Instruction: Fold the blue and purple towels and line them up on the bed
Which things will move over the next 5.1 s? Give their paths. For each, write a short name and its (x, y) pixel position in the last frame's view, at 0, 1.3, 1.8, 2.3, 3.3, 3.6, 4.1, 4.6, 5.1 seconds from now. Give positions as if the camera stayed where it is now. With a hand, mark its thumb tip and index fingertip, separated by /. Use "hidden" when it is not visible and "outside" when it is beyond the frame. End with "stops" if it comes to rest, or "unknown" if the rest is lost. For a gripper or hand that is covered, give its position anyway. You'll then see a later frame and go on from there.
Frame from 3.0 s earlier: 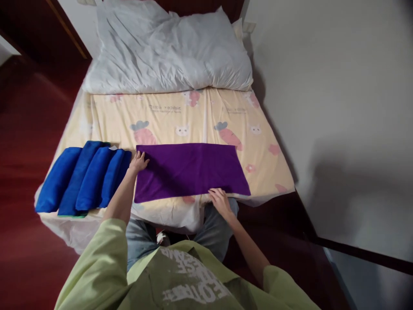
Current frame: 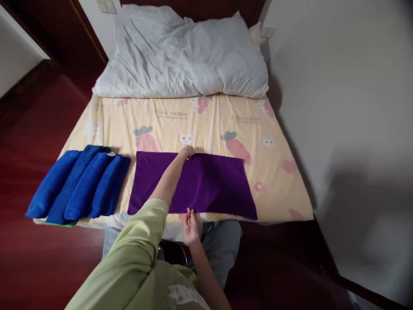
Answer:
purple towel: (191, 183) (188, 189) (198, 148) (132, 151) (145, 185) (149, 168) (150, 166) (164, 188) (164, 196)
left hand: (196, 156)/(193, 157) (192, 123)/(184, 131) (82, 12)/(85, 32) outside (5, 105)/outside (71, 103)/(57, 103) (103, 193)/(101, 191) (133, 219)/(133, 219) (124, 222)/(126, 220)
right hand: (191, 211)/(191, 209) (217, 218)/(215, 217) (358, 107)/(332, 121) (301, 59)/(311, 87) (258, 130)/(275, 131) (216, 120)/(225, 123) (208, 178)/(211, 180) (199, 209)/(202, 208) (202, 214)/(202, 214)

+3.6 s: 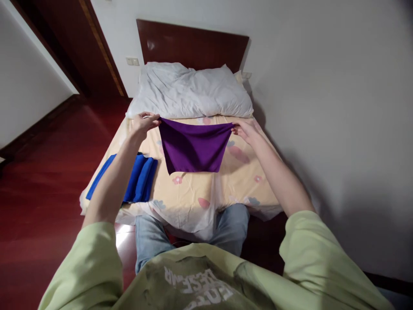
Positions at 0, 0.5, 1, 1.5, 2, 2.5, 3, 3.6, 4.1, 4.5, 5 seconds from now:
purple towel: (195, 147) (190, 151) (189, 177) (189, 183) (188, 186) (189, 186) (188, 183) (187, 183) (187, 181) (188, 179) (195, 172)
left hand: (161, 114)/(152, 115) (159, 170)/(156, 170) (167, 201)/(166, 202) (162, 201)/(161, 202) (168, 168)/(171, 166) (167, 165)/(168, 166) (165, 161)/(167, 160) (168, 161)/(168, 162) (168, 160)/(168, 161) (164, 157)/(163, 158) (151, 153)/(149, 152)
right hand: (230, 121)/(234, 122) (225, 158)/(227, 161) (216, 192)/(218, 193) (218, 197)/(218, 197) (206, 162)/(201, 159) (207, 161)/(204, 162) (207, 159)/(206, 160) (205, 163)/(206, 163) (207, 163)/(207, 162) (216, 163)/(215, 162) (235, 162)/(238, 156)

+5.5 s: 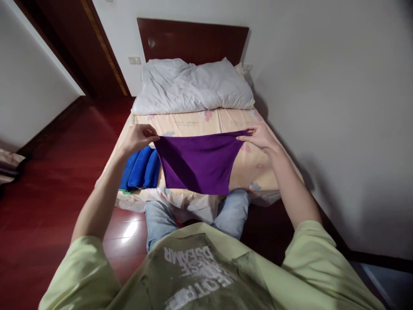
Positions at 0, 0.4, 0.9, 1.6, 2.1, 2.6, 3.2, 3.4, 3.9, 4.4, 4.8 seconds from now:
left hand: (160, 138)/(156, 136) (173, 145)/(171, 145) (176, 149)/(174, 145) (172, 182)/(170, 184) (170, 182)/(168, 184) (169, 183)/(168, 183) (168, 185)/(169, 184) (174, 179)/(176, 175) (183, 155)/(180, 150) (183, 156)/(179, 151) (181, 154)/(177, 148)
right hand: (234, 139)/(237, 133) (212, 146)/(215, 144) (211, 148)/(213, 143) (216, 179)/(217, 182) (218, 181)/(218, 180) (217, 180)/(219, 182) (217, 181)/(219, 183) (215, 175)/(215, 171) (204, 163)/(207, 157) (204, 158)/(207, 153) (206, 152)/(210, 146)

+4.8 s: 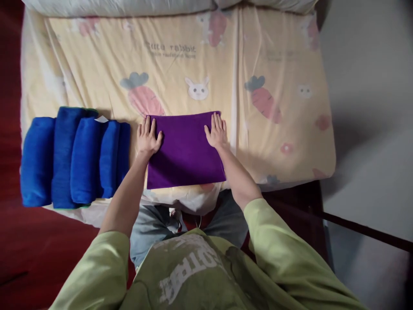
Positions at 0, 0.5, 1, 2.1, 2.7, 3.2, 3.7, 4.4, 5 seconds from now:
left hand: (162, 134)/(155, 120) (165, 188)/(166, 174) (151, 193)/(161, 182) (147, 191)/(153, 183) (147, 178)/(149, 175) (148, 175)/(149, 173) (148, 175)/(150, 174) (150, 173)/(149, 172) (148, 172)/(148, 171)
right hand: (206, 127)/(213, 115) (214, 179)/(208, 168) (222, 184)/(212, 177) (223, 186)/(217, 180) (222, 171)/(222, 173) (222, 166)/(220, 167) stops

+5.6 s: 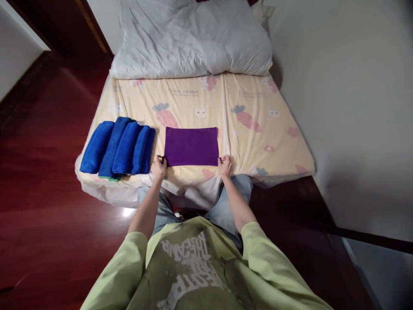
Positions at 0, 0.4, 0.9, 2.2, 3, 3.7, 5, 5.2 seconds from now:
purple towel: (192, 146) (191, 147) (192, 146) (191, 154) stops
left hand: (165, 159)/(162, 158) (166, 161)/(168, 160) (169, 167)/(172, 159) (161, 170)/(163, 166) (161, 164)/(162, 164) (162, 164)/(161, 165) (168, 173)/(171, 164) (165, 170)/(170, 163)
right hand: (220, 158)/(220, 158) (220, 163)/(214, 160) (215, 165)/(212, 159) (219, 170)/(215, 166) (218, 162)/(220, 166) (216, 161)/(218, 165) (215, 169)/(210, 162) (218, 167)/(211, 160)

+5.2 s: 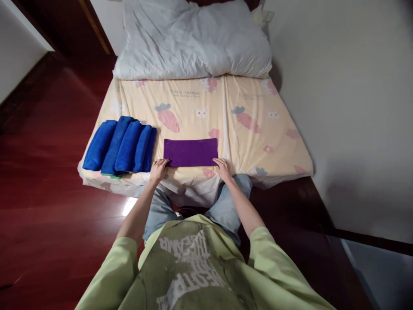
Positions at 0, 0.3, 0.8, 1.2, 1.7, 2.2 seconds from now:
left hand: (166, 168)/(171, 162) (162, 175)/(169, 168) (164, 168)/(165, 167) stops
right hand: (218, 166)/(211, 160) (219, 173)/(212, 167) (218, 168)/(217, 165) stops

